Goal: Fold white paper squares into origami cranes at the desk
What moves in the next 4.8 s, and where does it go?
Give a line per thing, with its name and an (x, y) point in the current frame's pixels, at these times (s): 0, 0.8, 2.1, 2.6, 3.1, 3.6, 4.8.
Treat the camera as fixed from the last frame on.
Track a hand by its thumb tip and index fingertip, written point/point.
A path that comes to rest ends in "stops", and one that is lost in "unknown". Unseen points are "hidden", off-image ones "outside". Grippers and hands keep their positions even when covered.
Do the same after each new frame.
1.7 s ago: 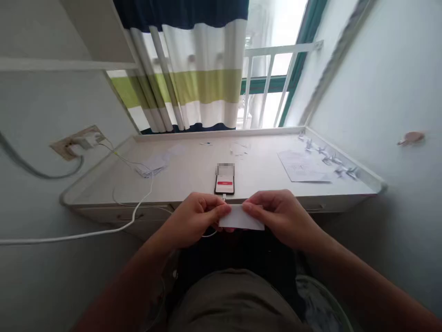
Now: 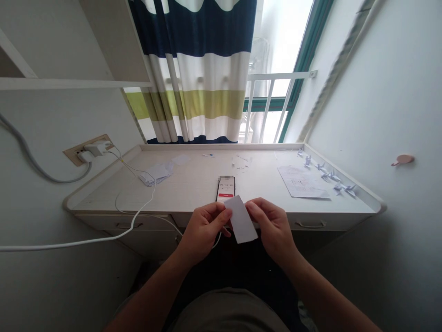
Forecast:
white origami paper: (240, 219) (234, 221) (240, 215) (239, 222) (240, 225) (240, 220) (242, 229)
left hand: (236, 208)/(236, 218) (229, 208)/(229, 215) (234, 217)/(232, 209) (234, 217)/(236, 218) (238, 220)/(236, 218) (234, 209)/(234, 217) (243, 222)/(238, 220)
right hand: (247, 200)/(241, 211) (239, 210)/(237, 208) (246, 218)/(245, 212) (246, 217)/(242, 218) (246, 214)/(246, 224) (250, 208)/(250, 216) (243, 227)/(242, 225)

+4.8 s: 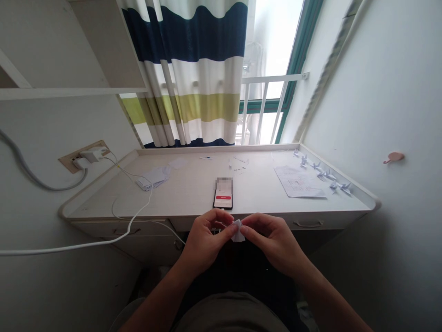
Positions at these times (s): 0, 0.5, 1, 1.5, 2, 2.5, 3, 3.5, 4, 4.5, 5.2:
white origami paper: (238, 231) (238, 236) (234, 214) (232, 207) (228, 167) (225, 165) (223, 167) (222, 168) (223, 169) (224, 169) (225, 166)
left hand: (239, 224)/(235, 222) (241, 227)/(231, 222) (237, 218)/(232, 224) (237, 212)/(230, 218) (226, 161)/(227, 168) (227, 162)/(225, 166) (224, 163)/(222, 166) (225, 166)/(223, 166) (226, 168)/(223, 168) (227, 169)/(225, 169) (228, 166)/(227, 169)
right hand: (238, 229)/(238, 227) (235, 222)/(235, 226) (236, 204)/(236, 211) (236, 198)/(237, 218) (228, 163)/(233, 172) (224, 162)/(233, 169) (229, 167)/(223, 165) (228, 170)/(222, 168) (227, 171)/(224, 172) (227, 170)/(227, 172) (228, 164)/(229, 166)

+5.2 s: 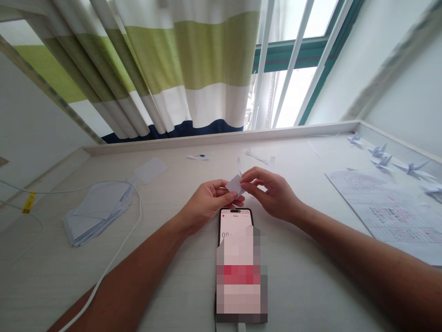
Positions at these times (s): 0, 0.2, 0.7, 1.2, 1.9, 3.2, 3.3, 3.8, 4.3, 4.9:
white origami paper: (235, 185) (235, 186) (237, 185) (236, 188) (237, 187) (236, 189) (236, 189) (240, 195) (238, 192) (240, 191)
left hand: (243, 190)/(240, 190) (243, 192)/(240, 190) (245, 195)/(243, 188) (246, 197)/(243, 193) (247, 195)/(242, 194) (246, 199)/(245, 196) (246, 198)/(243, 195) (247, 201)/(242, 203) (242, 195)/(242, 193) (239, 190)/(244, 193)
right hand: (242, 183)/(243, 185) (241, 184)/(242, 188) (242, 182)/(244, 186) (239, 184)/(242, 186) (239, 181)/(241, 189) (238, 184)/(242, 192) (239, 184)/(244, 191) (239, 190)/(231, 183) stops

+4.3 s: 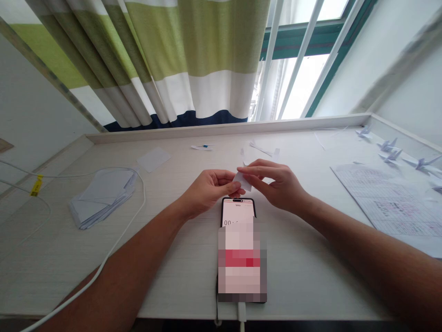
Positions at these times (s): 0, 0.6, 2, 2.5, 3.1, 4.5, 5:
right hand: (246, 177)/(234, 172) (248, 176)/(237, 174) (246, 176)/(244, 179) (240, 178)/(246, 173) (245, 166)/(241, 168) (240, 173)/(242, 178) (239, 180)/(243, 185)

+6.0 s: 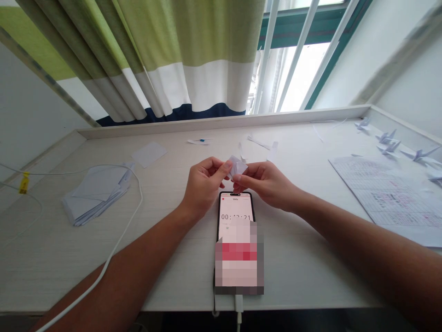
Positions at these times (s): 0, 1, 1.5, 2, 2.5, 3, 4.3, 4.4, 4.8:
white origami paper: (237, 167) (237, 164) (243, 166) (245, 166) (240, 165) (242, 163) (241, 176) (241, 176) (242, 172)
left hand: (239, 160)/(228, 173) (248, 167)/(241, 177) (253, 174)/(244, 182) (256, 177)/(252, 186) (247, 174)/(239, 175) (236, 169)/(244, 161) (242, 168)/(244, 176) (243, 168)/(246, 177) (244, 171)/(243, 176)
right hand: (230, 179)/(234, 186) (237, 162)/(242, 178) (236, 169)/(240, 180) (236, 165)/(245, 178) (242, 158)/(247, 169) (244, 153)/(247, 166) (245, 167)/(242, 172) (246, 169)/(242, 176) (243, 164)/(241, 163)

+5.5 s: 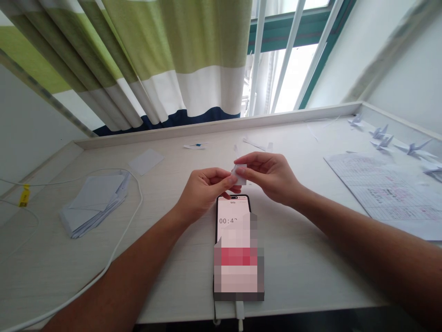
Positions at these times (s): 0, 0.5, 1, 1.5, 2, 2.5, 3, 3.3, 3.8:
white origami paper: (240, 175) (239, 177) (239, 176) (241, 177) (243, 179) (229, 168) (228, 173) (238, 176) (238, 179)
left hand: (241, 176)/(238, 179) (243, 178)/(237, 181) (239, 175)/(240, 181) (244, 180)/(241, 184) (245, 180)/(247, 189) (233, 168)/(234, 176) (232, 163)/(236, 176) (240, 172)/(243, 182) (240, 173)/(244, 183)

